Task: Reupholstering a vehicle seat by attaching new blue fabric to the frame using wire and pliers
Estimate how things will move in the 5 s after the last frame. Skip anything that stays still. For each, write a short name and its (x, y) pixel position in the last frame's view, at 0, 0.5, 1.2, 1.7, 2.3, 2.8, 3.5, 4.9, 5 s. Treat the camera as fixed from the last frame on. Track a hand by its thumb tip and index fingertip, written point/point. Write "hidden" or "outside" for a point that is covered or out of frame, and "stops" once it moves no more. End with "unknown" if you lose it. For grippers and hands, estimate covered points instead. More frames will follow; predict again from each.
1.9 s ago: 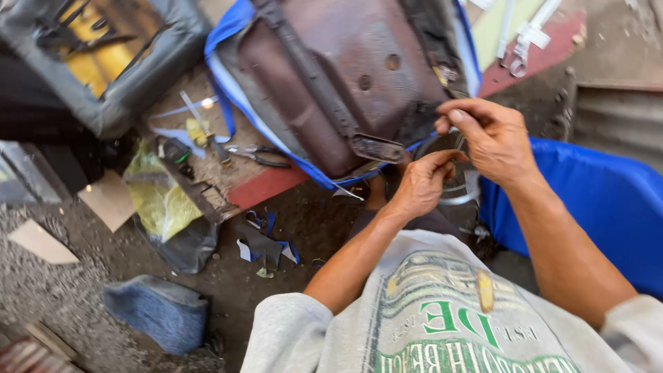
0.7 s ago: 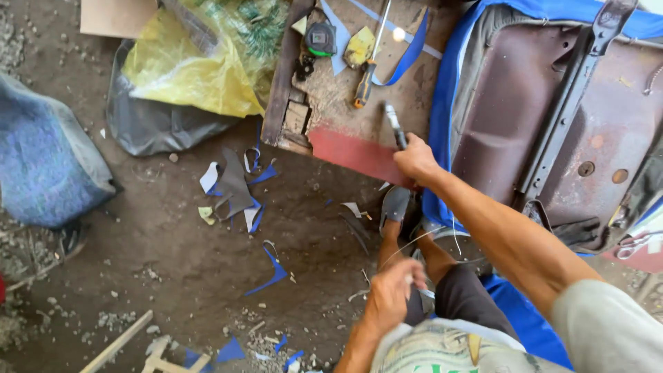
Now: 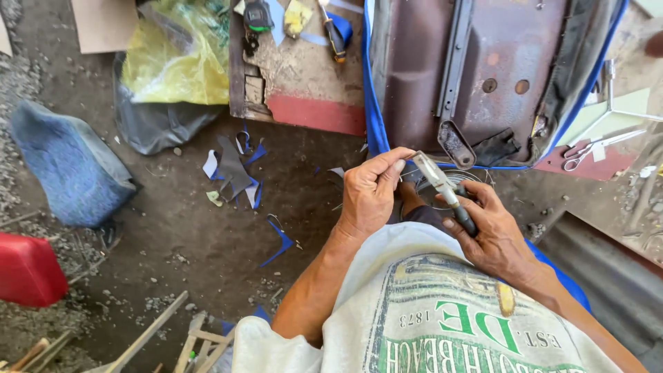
black-handled pliers: (448, 194) (497, 202) (501, 209) (490, 207) (504, 252) (592, 189) (658, 154) stops
long thin metal wire: (416, 157) (463, 154) (463, 155) (450, 165) (472, 200) (537, 190) (595, 181) (552, 192) (555, 179)
left hand: (403, 159)/(414, 150) (447, 159)/(461, 150) (453, 161)/(462, 150) (458, 178)/(470, 167) (480, 214)/(491, 209) (528, 191)/(537, 189) (598, 170)/(604, 167) (535, 175)/(531, 172) (516, 165)/(515, 175)
right hand: (446, 221)/(443, 198) (478, 225)/(471, 201) (485, 250)/(468, 240) (492, 261)/(488, 207) (484, 294)/(484, 284) (568, 210)/(578, 203) (594, 188)/(580, 206) (563, 202)/(561, 210) (574, 187)/(576, 197)

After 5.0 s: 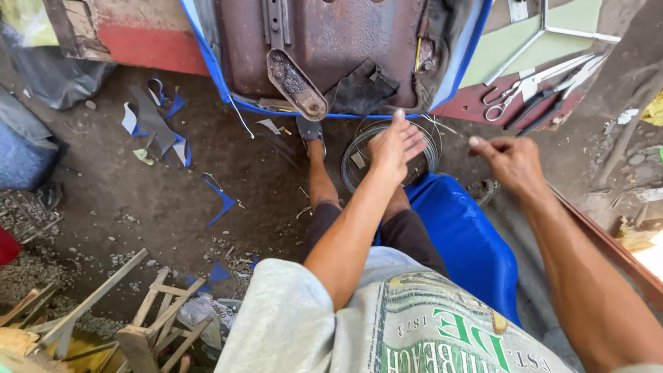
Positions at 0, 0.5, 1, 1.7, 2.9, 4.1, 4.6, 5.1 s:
black-handled pliers: (558, 93) (558, 93) (558, 93) (558, 93) (558, 93) (531, 144) (433, 147) (412, 140)
long thin metal wire: (451, 130) (493, 117) (501, 112) (463, 134) (421, 128) (449, 132) stops
left hand: (400, 111)/(410, 125) (401, 113)/(404, 119) (403, 123)/(399, 119) (404, 120)/(401, 124) (404, 118)/(395, 126) (404, 118)/(399, 121) (401, 121)/(394, 123) (407, 124)/(402, 130)
right hand: (470, 140)/(476, 152) (477, 115)/(486, 119) (462, 117)/(476, 125) (494, 145)/(491, 143) (429, 130)/(429, 135) (485, 175)/(486, 170) (393, 179)/(394, 154) (393, 157)/(409, 157)

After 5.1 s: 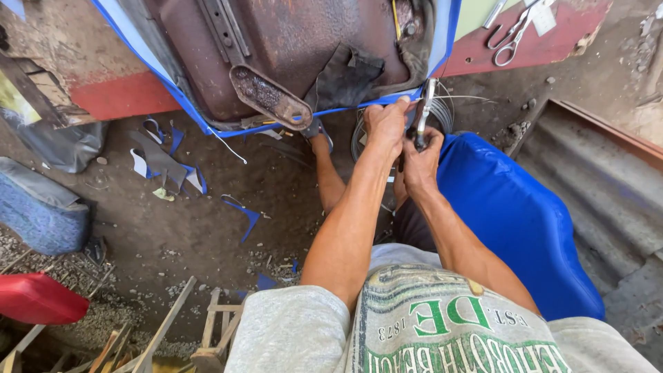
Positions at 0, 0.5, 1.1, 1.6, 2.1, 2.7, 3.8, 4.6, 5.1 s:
black-handled pliers: (423, 119) (421, 130) (440, 136) (437, 150) (444, 151) (473, 128) (458, 145) (438, 128) (443, 126)
right hand: (405, 135)/(423, 131) (392, 147)/(402, 137) (425, 152)/(436, 127) (421, 169)/(421, 151) (420, 172)/(434, 134) (459, 171)/(472, 115) (429, 178)/(435, 137) (415, 168)/(417, 116) (421, 166)/(432, 116)

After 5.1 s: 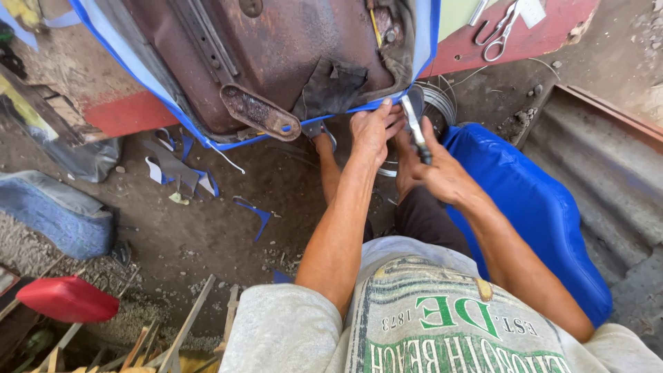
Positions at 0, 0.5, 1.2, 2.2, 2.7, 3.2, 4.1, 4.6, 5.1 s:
black-handled pliers: (416, 133) (529, 0) (517, 54) stops
silver scissors: (506, 29) (506, 29) (506, 29) (506, 29) hidden hidden (402, 125) (405, 122) (394, 101)
left hand: (391, 98)/(393, 105) (377, 100)/(373, 103) (387, 96)/(384, 102) (368, 102)/(370, 100) (374, 105)/(375, 93) (375, 92)/(372, 97) (372, 101)/(374, 94) (373, 97)/(374, 95) (367, 93)/(373, 93)
right hand: (408, 167)/(418, 116) (498, 35)/outside (388, 80)/(407, 60) (474, 34)/(480, 29) unknown

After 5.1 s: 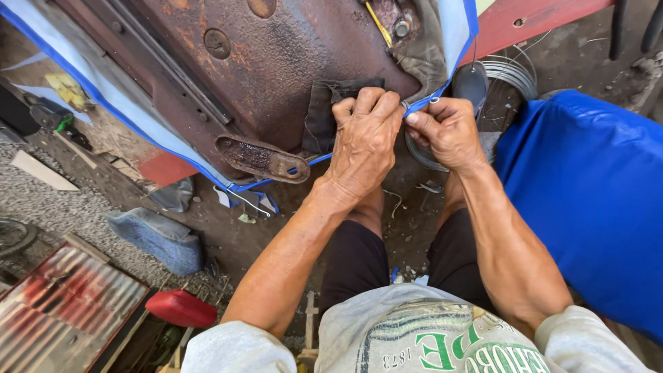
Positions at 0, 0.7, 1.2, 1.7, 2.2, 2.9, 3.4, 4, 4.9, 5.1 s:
black-handled pliers: (634, 23) (634, 23) (634, 23) (634, 23) (634, 23) (634, 23) (634, 23) (634, 23) (469, 148) (460, 151)
left hand: (396, 122)/(403, 120) (400, 128)/(400, 131) (400, 130)/(404, 132) (404, 131)/(404, 136) (404, 130)/(405, 136) (405, 123)/(407, 124) (405, 122)/(406, 131) (407, 133)/(409, 131) (430, 118)/(415, 112) (432, 117)/(422, 113)
right hand: (407, 116)/(410, 123) (522, 4)/outside (471, 75)/(472, 65) (421, 102)/(433, 98) (425, 97)/(434, 95) (433, 102)/(437, 95) (436, 98)/(442, 93) (529, 54)/(565, 47) (507, 201)/(478, 147) (500, 197)/(471, 149)

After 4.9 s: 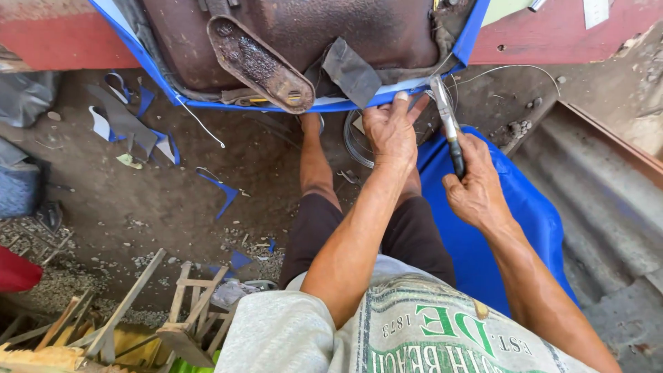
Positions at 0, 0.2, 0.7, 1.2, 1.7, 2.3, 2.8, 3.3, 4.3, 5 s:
black-handled pliers: (448, 122) (436, 124) (440, 126) (437, 121) (438, 119) (443, 119) (444, 117) (445, 111) (452, 112) (453, 107)
vehicle seat with rusty base and blue cover: (295, 23) (295, 23) (295, 23) (295, 23) (295, 23) (293, 29) (293, 32) (294, 36) (293, 32) (281, 13)
left hand: (408, 92)/(396, 81) (409, 91)/(399, 85) (403, 89)/(398, 90) (399, 90)/(393, 94) (400, 91)/(391, 92) (396, 91)/(385, 93) (396, 85)/(407, 101) (399, 83)/(397, 106) (396, 95)/(389, 102) (388, 84)/(384, 91)
right hand: (452, 180)/(446, 127) (446, 177)/(438, 128) (456, 175)/(454, 157) (447, 171)/(442, 154) (448, 169)/(446, 152) (460, 173)/(458, 149) (459, 171)/(457, 151) (460, 172)/(457, 148) (469, 161)/(468, 144) (474, 156)/(469, 142)

